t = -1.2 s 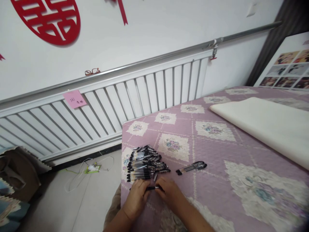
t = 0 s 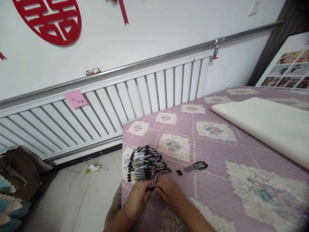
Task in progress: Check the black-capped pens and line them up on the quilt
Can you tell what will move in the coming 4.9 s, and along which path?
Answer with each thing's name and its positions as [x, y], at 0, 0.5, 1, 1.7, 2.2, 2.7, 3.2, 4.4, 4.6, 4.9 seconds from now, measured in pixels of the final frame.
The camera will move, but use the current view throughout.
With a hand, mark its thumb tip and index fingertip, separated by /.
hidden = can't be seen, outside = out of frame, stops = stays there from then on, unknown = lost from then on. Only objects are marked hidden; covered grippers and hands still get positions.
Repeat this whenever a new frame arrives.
pen cap with black clip: [156, 176] [156, 176] [156, 176] [156, 176] [155, 176] [158, 185] [165, 186] [157, 189] stops
left hand: [146, 192]/[152, 183] [147, 192]/[152, 182] [146, 192]/[152, 183] [147, 192]/[152, 184] [147, 191]/[152, 188] [147, 191]/[153, 183] [148, 190]/[152, 186] [149, 191]/[152, 190] stops
right hand: [157, 189]/[157, 191] [158, 190]/[156, 189] [158, 190]/[156, 189] [156, 190]/[157, 191] [158, 179]/[152, 173] [160, 184]/[158, 182] [167, 186]/[163, 184] [159, 191]/[157, 190] stops

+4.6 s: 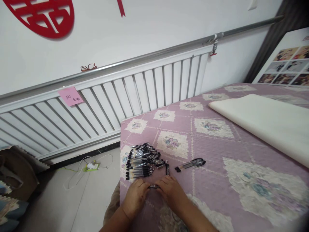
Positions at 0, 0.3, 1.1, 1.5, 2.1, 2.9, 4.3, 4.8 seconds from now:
clear pen with black grip: [144, 187] [145, 187] [188, 173] [185, 176] [199, 176] [192, 170] stops
pen cap with black clip: [155, 187] [154, 187] [200, 169] [205, 170] [213, 171] [205, 167] stops
left hand: [147, 188]/[150, 188] [146, 189]/[150, 189] [149, 190]/[152, 188] [149, 190]/[151, 187] [150, 190]/[152, 187] [149, 190]/[152, 187] [146, 185]/[150, 178] [145, 186]/[149, 179]
right hand: [157, 187]/[155, 186] [157, 188]/[156, 187] [204, 173]/[198, 173] [189, 178]/[181, 171] [203, 178]/[194, 174] [194, 173]/[188, 171] [157, 173]/[153, 172] [157, 173]/[153, 168]

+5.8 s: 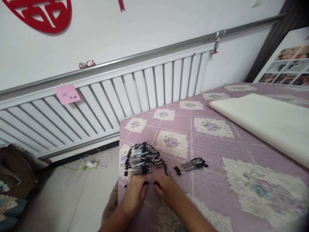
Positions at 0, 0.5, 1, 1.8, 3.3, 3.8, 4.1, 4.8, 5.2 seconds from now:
clear pen with black grip: [138, 184] [138, 185] [139, 186] [140, 186] [140, 186] [140, 186] [145, 183] stops
small silver pen tip: [153, 183] [154, 184] [152, 186] [153, 187] hidden hidden [160, 183] stops
right hand: [157, 184]/[156, 186] [158, 185]/[153, 185] [156, 186]/[152, 187] [154, 189]/[151, 188] [153, 187]/[152, 189] [152, 188]/[151, 187] [159, 183]/[159, 183] [165, 175]/[163, 176] [169, 176]/[164, 173]

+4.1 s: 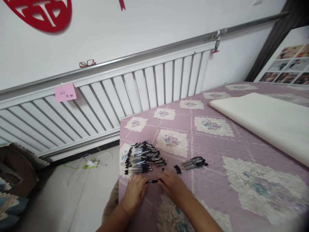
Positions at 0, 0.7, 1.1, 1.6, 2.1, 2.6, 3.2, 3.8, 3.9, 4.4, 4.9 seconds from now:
clear pen with black grip: [146, 182] [146, 182] [146, 181] [146, 182] [147, 181] [146, 183] [147, 183] [154, 187] [163, 184] [196, 176] [196, 176]
pen cap with black clip: [167, 172] [165, 171] [165, 171] [169, 171] [166, 175] [161, 182] [157, 182] [163, 185] [174, 182] [212, 174] [210, 174]
left hand: [146, 184]/[149, 181] [145, 183]/[149, 182] [145, 184]/[149, 180] [146, 183]/[149, 181] [146, 183]/[149, 180] [146, 184]/[150, 182] [145, 184]/[149, 183] [149, 189]/[152, 184] stops
right hand: [160, 181]/[159, 182] [165, 174]/[164, 175] [169, 175]/[164, 171] [168, 171]/[168, 165] [166, 175]/[164, 173] [160, 184]/[156, 183] [157, 184]/[154, 184] [164, 188]/[160, 186] [173, 184]/[169, 183] [209, 172]/[205, 170] [212, 176]/[212, 173]

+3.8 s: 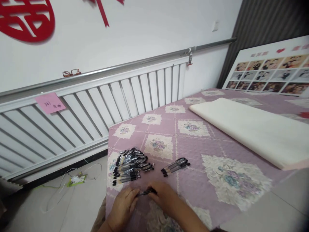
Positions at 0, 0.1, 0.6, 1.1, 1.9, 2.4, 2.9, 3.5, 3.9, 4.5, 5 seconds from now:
clear pen with black grip: [142, 194] [150, 189] [180, 176] [181, 176] [179, 174] stops
clear pen with black grip: [126, 181] [126, 181] [126, 181] [126, 181] [126, 181] [126, 181] [125, 180] [123, 189] stops
pen cap with black clip: [150, 190] [160, 185] [192, 172] [191, 173] [188, 171] [188, 167] stops
left hand: [137, 197]/[140, 191] [137, 197]/[139, 191] [137, 196]/[139, 191] [137, 197]/[139, 191] [137, 196]/[139, 191] [136, 194]/[140, 191] [131, 191]/[134, 181] [129, 191]/[134, 185] stops
right hand: [151, 193]/[147, 192] [159, 187]/[155, 187] [189, 170]/[186, 170] [193, 174]/[193, 171] [189, 172]/[185, 169] [172, 173]/[170, 171] [150, 189]/[148, 192] [147, 184]/[145, 183] [140, 175]/[140, 174] [142, 177]/[143, 178] [144, 181]/[144, 177]

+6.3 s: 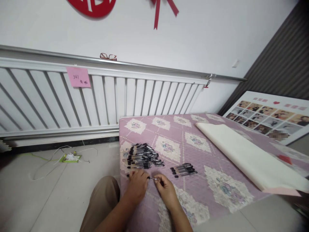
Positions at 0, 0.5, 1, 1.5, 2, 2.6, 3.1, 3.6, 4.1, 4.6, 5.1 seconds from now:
right hand: [155, 179]/[154, 178] [154, 181]/[153, 180] [154, 181]/[153, 181] [154, 181]/[152, 181] [153, 180]/[152, 184] [154, 181]/[152, 183] [153, 181]/[152, 181] [157, 178]/[157, 185] [157, 178]/[156, 179] stops

